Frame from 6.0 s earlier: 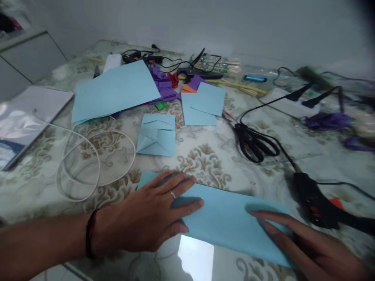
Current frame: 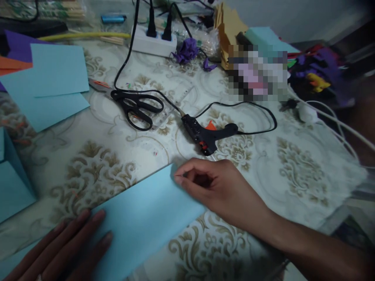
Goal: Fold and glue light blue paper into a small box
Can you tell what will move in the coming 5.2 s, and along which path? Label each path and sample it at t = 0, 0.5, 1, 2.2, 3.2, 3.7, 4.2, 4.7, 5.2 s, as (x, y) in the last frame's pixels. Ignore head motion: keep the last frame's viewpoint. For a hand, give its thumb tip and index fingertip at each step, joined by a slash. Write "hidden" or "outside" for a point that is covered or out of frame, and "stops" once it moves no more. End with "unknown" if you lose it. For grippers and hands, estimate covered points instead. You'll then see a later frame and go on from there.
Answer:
long folded light blue paper: (120, 228) (119, 229) (113, 236) (112, 240) (110, 241) (111, 241) (113, 238) (115, 240) (116, 244)
right hand: (176, 177)/(176, 184) (176, 179)/(166, 170) (179, 178)/(165, 171) (119, 261)/(145, 179) (140, 239)/(150, 185) (161, 229)/(154, 187) (188, 218)/(163, 185) (198, 218)/(169, 189) (203, 211)/(175, 181)

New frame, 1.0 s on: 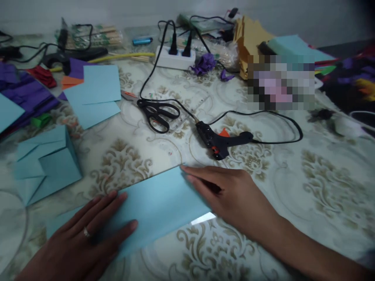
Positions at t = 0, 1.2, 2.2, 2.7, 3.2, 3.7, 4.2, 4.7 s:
left hand: (108, 239)/(133, 224) (117, 251)/(142, 235) (118, 252)/(141, 237) (112, 247)/(142, 238) (110, 244)/(139, 234) (109, 245)/(139, 232) (108, 245)/(138, 231) (130, 249)/(140, 243)
right hand: (191, 176)/(179, 169) (136, 234)/(161, 173) (152, 223)/(165, 178) (171, 218)/(168, 180) (197, 213)/(176, 179) (207, 215)/(181, 184) (211, 207)/(187, 177) (185, 211)/(178, 184)

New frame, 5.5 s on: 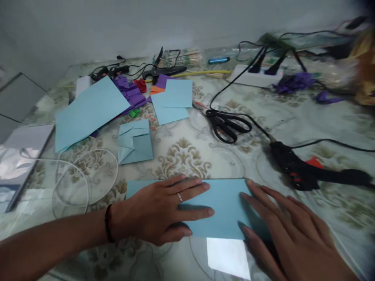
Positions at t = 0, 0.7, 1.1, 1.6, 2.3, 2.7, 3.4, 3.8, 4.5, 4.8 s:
long folded light blue paper: (196, 208) (186, 206) (183, 201) (185, 203) (191, 207) (189, 209) (185, 210) (179, 208) (178, 201) (179, 141)
left hand: (193, 236)/(214, 212) (179, 238)/(213, 231) (208, 236)/(237, 227) (196, 235)/(236, 242) (166, 268)/(192, 239) (142, 264)/(159, 233) (131, 250)/(150, 233) (114, 231)/(134, 227) (183, 227)/(199, 204) (176, 181)/(166, 193)
right hand: (246, 229)/(240, 198) (245, 224)/(244, 198) (246, 224)/(244, 198) (258, 227)/(246, 198) (252, 230)/(244, 201) (253, 233)/(244, 202) (165, 224)/(162, 188) (246, 231)/(247, 194) (239, 232)/(229, 218) unknown

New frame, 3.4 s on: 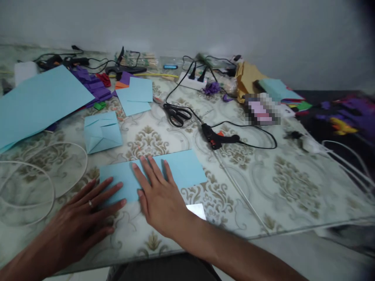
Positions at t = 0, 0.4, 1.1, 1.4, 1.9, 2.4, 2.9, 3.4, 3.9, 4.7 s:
long folded light blue paper: (152, 178) (148, 177) (147, 171) (141, 119) (162, 181) (168, 184) (175, 190) (175, 191) (171, 190) (155, 200)
left hand: (110, 223)/(126, 203) (90, 215)/(111, 203) (153, 192)/(162, 171) (141, 144)/(136, 160) (150, 160)/(149, 168) unknown
right hand: (138, 190)/(133, 165) (190, 180)/(188, 156) (185, 179)/(180, 174) (238, 118)/(232, 93) (176, 162)/(181, 173) (176, 163)/(182, 174) (182, 159)/(178, 159) (184, 161)/(181, 158) (180, 160)/(179, 164) (182, 152)/(178, 145)

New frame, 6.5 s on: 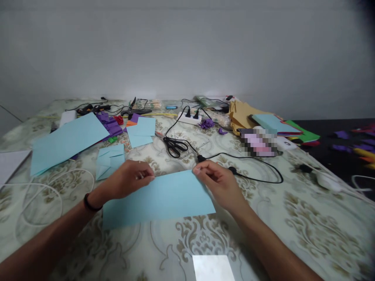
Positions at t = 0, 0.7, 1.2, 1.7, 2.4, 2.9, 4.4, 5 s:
long folded light blue paper: (159, 199) (151, 210) (166, 205) (152, 209) (151, 228) (133, 235) hidden (159, 230)
left hand: (153, 177)/(152, 182) (159, 181)/(162, 178) (150, 190)/(137, 201) unknown
right hand: (192, 169)/(195, 175) (184, 178)/(186, 180) (200, 169)/(199, 173) (193, 177)/(196, 182) (170, 209)/(169, 215) (210, 210)/(211, 218) (201, 166)/(196, 168) (213, 143)/(213, 145)

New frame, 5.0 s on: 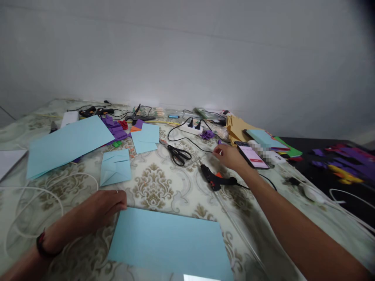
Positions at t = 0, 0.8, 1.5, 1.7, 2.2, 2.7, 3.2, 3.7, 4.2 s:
long folded light blue paper: (169, 240) (167, 239) (169, 225) (168, 218) (160, 222) (151, 237) (156, 237) (154, 233) (148, 230)
black hot glue gun with orange trigger: (216, 180) (217, 181) (220, 164) stops
left hand: (123, 199)/(118, 213) (124, 200)/(118, 212) (124, 196)/(124, 204) (123, 193)/(123, 198) (149, 201)/(155, 199) (143, 208)/(141, 218) (146, 211)/(147, 218) (146, 209)/(147, 217) (137, 205)/(136, 215)
right hand: (215, 153)/(214, 154) (225, 183)/(214, 176) (223, 164)/(215, 160) (181, 192)/(177, 192) (162, 202)/(160, 204) (165, 211)/(162, 214) (157, 213)/(154, 214) (168, 213)/(166, 214) (201, 208)/(200, 210)

